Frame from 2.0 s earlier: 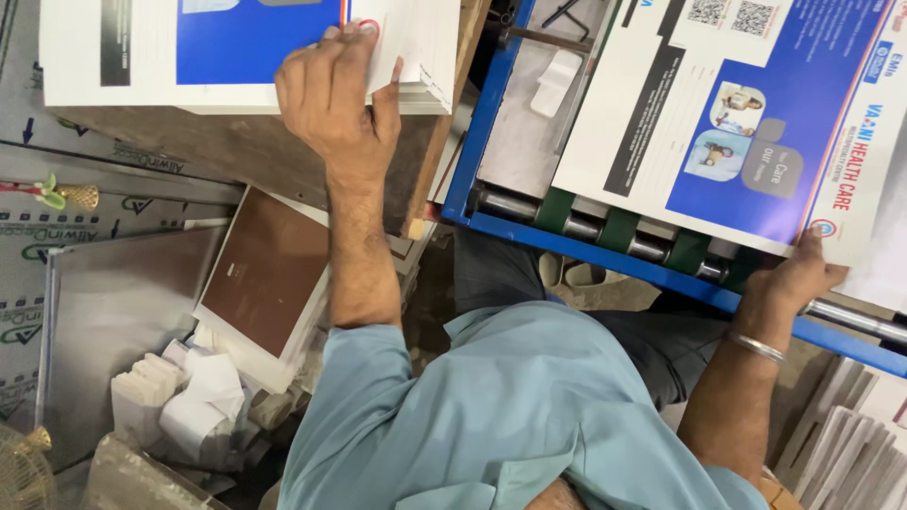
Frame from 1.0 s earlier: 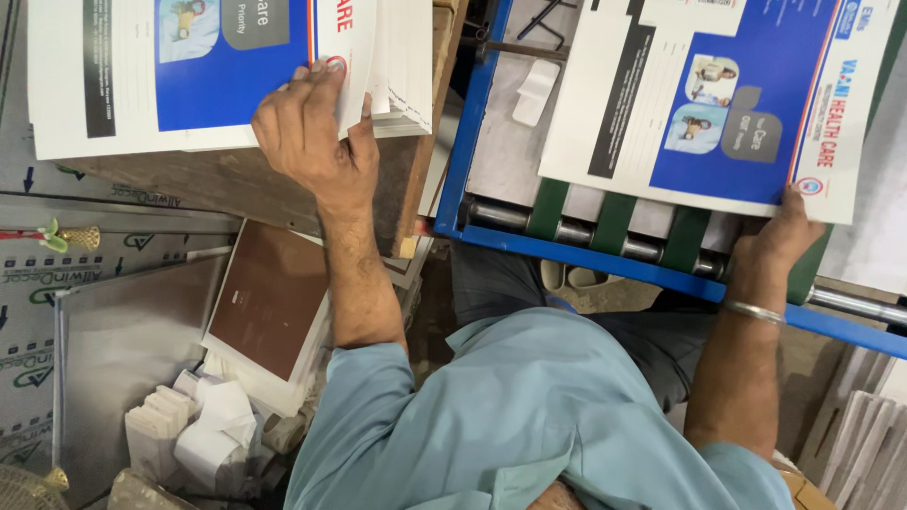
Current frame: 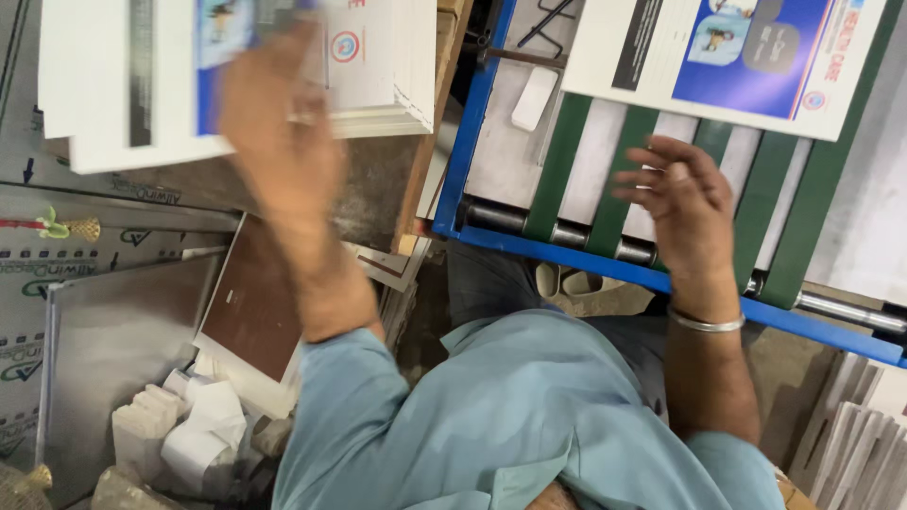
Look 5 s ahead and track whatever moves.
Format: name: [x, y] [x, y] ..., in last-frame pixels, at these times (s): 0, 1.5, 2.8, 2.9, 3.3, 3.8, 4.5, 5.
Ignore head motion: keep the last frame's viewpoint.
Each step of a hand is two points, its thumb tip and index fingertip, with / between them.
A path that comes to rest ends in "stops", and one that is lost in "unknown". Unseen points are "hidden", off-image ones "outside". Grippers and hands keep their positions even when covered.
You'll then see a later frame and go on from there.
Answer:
printed health care sheet: [184, 71] [673, 102] [717, 67] [746, 52] [746, 52] [746, 52] hidden hidden
printed health care sheet: [347, 57] [186, 76] [213, 64] [217, 61] [190, 55] [443, 73] [722, 76] [710, 99]
printed health care sheet: hidden hidden hidden hidden [355, 55] [355, 55] [189, 64] [192, 63]
left hand: [313, 67]/[309, 10] [360, 91]/[331, 58] [382, 113]/[335, 60] [382, 112]/[336, 61] [304, 85]/[292, 43] [592, 202]/[583, 121] [364, 82]/[341, 37] [342, 40]/[329, 38]
right hand: [676, 169]/[656, 145] [787, 231]/[809, 220] [792, 177]/[785, 168] [788, 185]/[777, 178] [729, 172]/[718, 164] [631, 118]/[626, 79] [823, 160]/[846, 150] [796, 206]/[812, 190]

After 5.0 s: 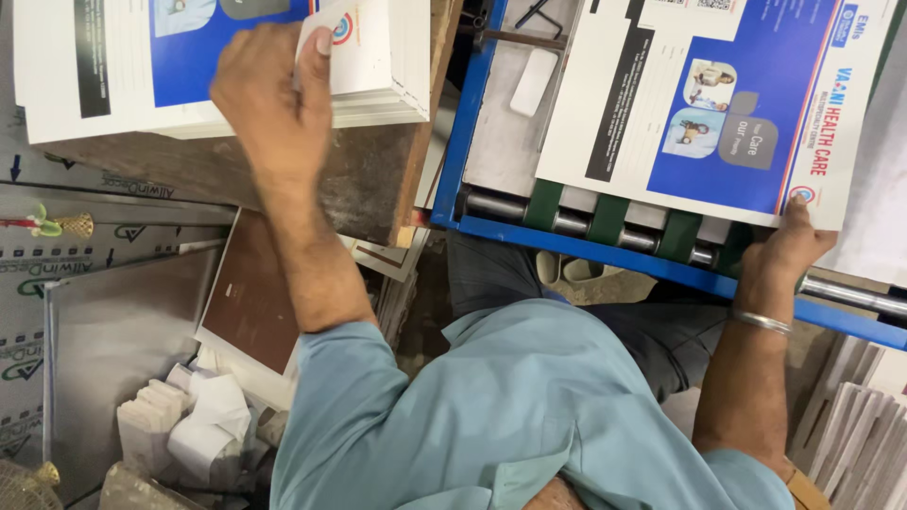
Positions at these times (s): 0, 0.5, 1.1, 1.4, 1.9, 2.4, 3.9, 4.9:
printed health care sheet: [711, 85] [715, 90] [728, 65] [726, 58] [757, 39] [757, 39] hidden hidden
printed health care sheet: [177, 57] [190, 43] [198, 38] [196, 31] [108, 22] [514, 86] [710, 104] [735, 47]
printed health care sheet: hidden hidden hidden hidden [289, 31] [289, 31] [190, 67] outside
left hand: [331, 30]/[318, 28] [378, 59]/[334, 31] [386, 63]/[335, 28] [382, 63]/[323, 26] outside [533, 176]/[515, 92] [380, 76]/[344, 42] [371, 86]/[334, 37]
right hand: [798, 194]/[815, 177] [787, 221]/[809, 209] [809, 155]/[822, 136] [804, 159]/[795, 156] [742, 135]/[729, 121] [698, 99]/[717, 49] [787, 233]/[807, 224] [779, 175]/[772, 171]

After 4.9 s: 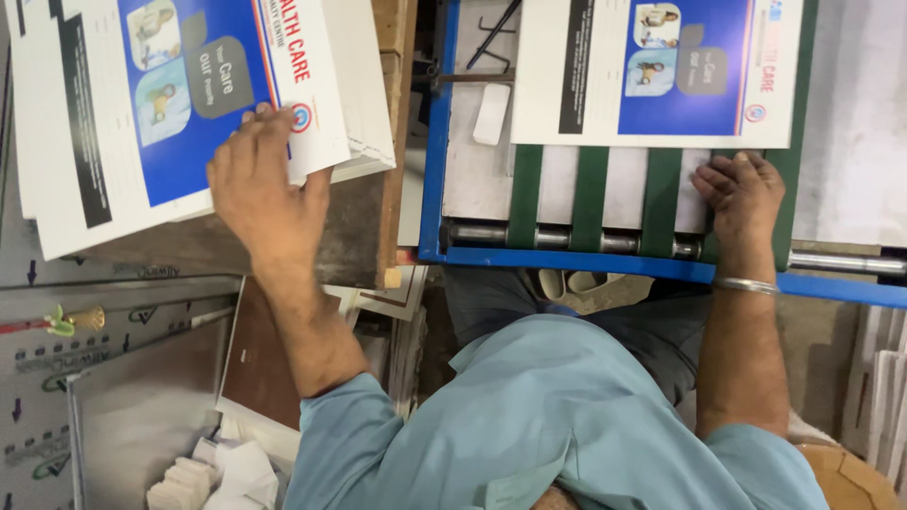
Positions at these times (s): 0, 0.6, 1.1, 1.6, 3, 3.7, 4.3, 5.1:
printed health care sheet: [177, 99] [206, 86] [512, 87] [653, 83] [647, 77] [665, 23] [665, 23] hidden
printed health care sheet: hidden hidden [169, 73] [159, 101] [127, 138] [152, 76] [339, 79] [631, 59]
printed health care sheet: hidden hidden hidden hidden hidden hidden [77, 87] [117, 176]
left hand: [327, 147]/[286, 112] [327, 138]/[317, 84] [367, 169]/[326, 122] [284, 132]/[271, 110] [293, 139]/[271, 125] [296, 143]/[271, 118] [486, 194]/[481, 155] [295, 139]/[269, 109]
right hand: [744, 155]/[738, 152] [571, 151]/[545, 120] [686, 110]/[698, 88] [773, 150]/[799, 132] [759, 149]/[777, 128] [717, 170]/[712, 165] [509, 146]/[490, 116] [778, 142]/[799, 124]

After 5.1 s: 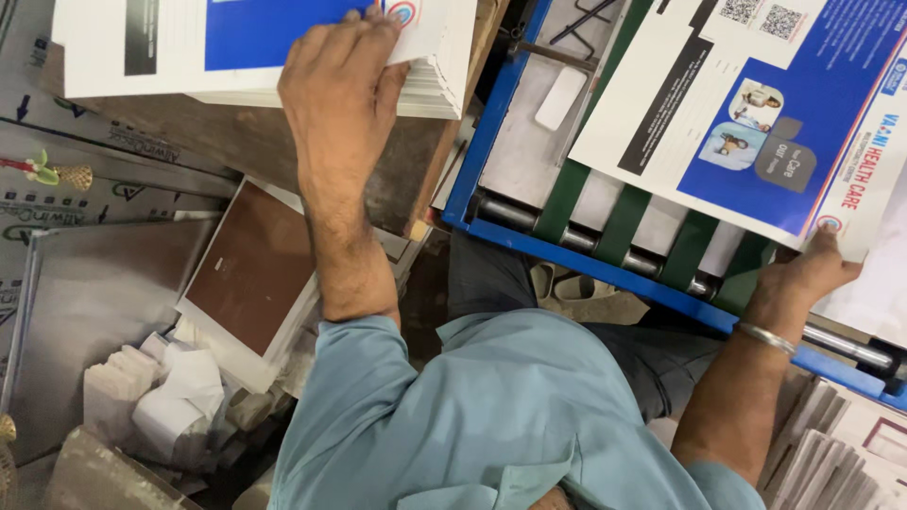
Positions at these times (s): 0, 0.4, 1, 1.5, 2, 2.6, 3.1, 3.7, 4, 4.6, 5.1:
printed health care sheet: [751, 99] [738, 122] [756, 124] [783, 87] [808, 60] [808, 60] hidden hidden hidden hidden hidden
printed health care sheet: [234, 40] [248, 43] [254, 17] [261, 2] [226, 13] [546, 82] [762, 92] [746, 120] [736, 142] [745, 121] [758, 94]
printed health care sheet: hidden hidden hidden hidden [405, 35] [405, 35] [232, 45] [214, 30] [222, 30] [228, 5] [238, 3]
left hand: [399, 66]/[390, 25] [404, 80]/[389, 40] [410, 69]/[390, 38] [426, 61]/[385, 21] [326, 33]/[324, 5] [565, 190]/[549, 118] [404, 62]/[395, 30] [385, 61]/[363, 21] [389, 65]/[366, 23] [391, 68]/[370, 29] [396, 66]/[375, 25]
right hand: [826, 224]/[850, 213] [809, 265]/[835, 261] [798, 261]/[821, 258] [804, 215]/[803, 205] [768, 211]/[759, 205] [714, 136]/[735, 96] [828, 226]/[843, 213] [808, 259]/[827, 265] [794, 283]/[817, 279] [806, 247]/[824, 230] [806, 232]/[793, 223]

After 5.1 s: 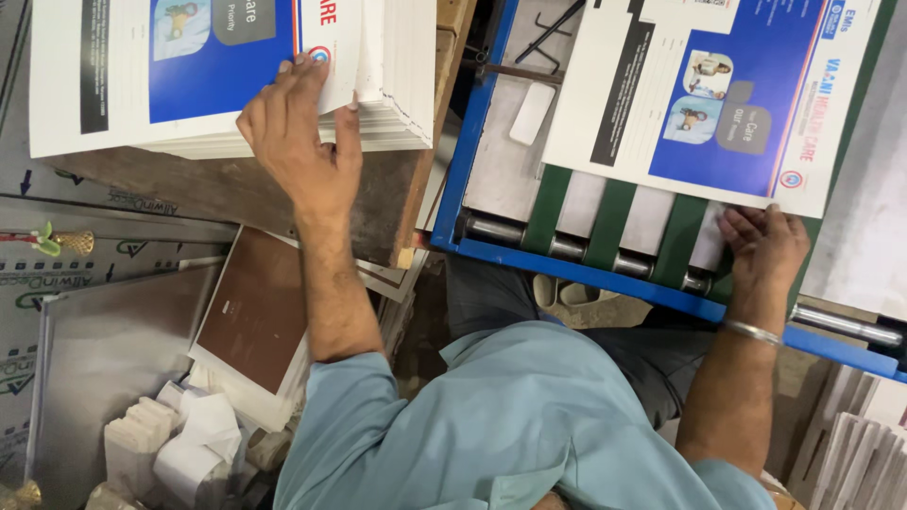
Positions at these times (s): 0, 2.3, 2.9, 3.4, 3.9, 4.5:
printed health care sheet: [191, 64] [682, 128] [683, 111] [604, 103] stops
printed health care sheet: hidden [157, 100] [168, 77] [124, 138] [327, 101] [519, 66]
left hand: [346, 101]/[322, 66] [320, 58]/[306, 55] [325, 53]/[304, 31] [310, 70]/[297, 72] unknown
right hand: [778, 203]/[766, 197] [801, 240]/[828, 223] [794, 221]/[817, 209] [773, 187]/[762, 179] [648, 169]/[616, 131] [663, 125]/[664, 91]

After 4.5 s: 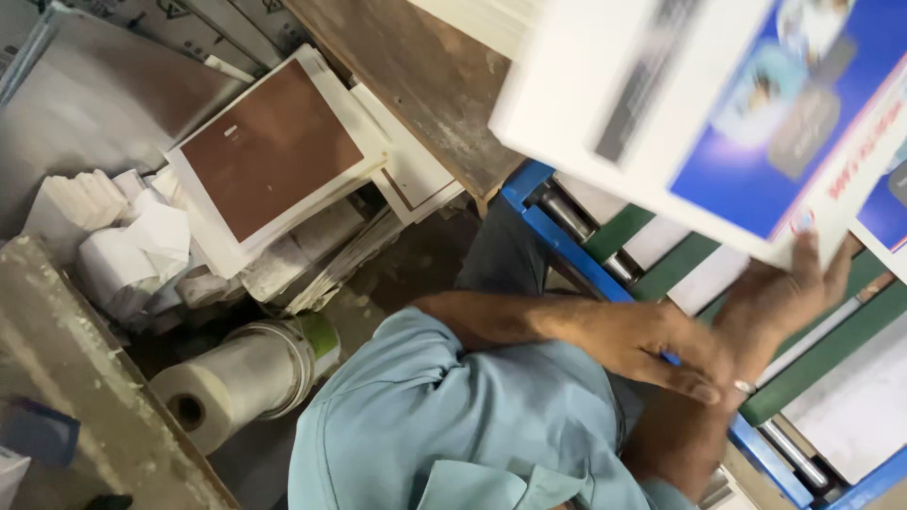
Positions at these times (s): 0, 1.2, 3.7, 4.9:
printed health care sheet: [709, 99] [784, 247] [893, 127] hidden
right hand: [812, 237]/[830, 209] [790, 434]/[824, 426] [747, 284]/[745, 263] [856, 377]/[869, 384]

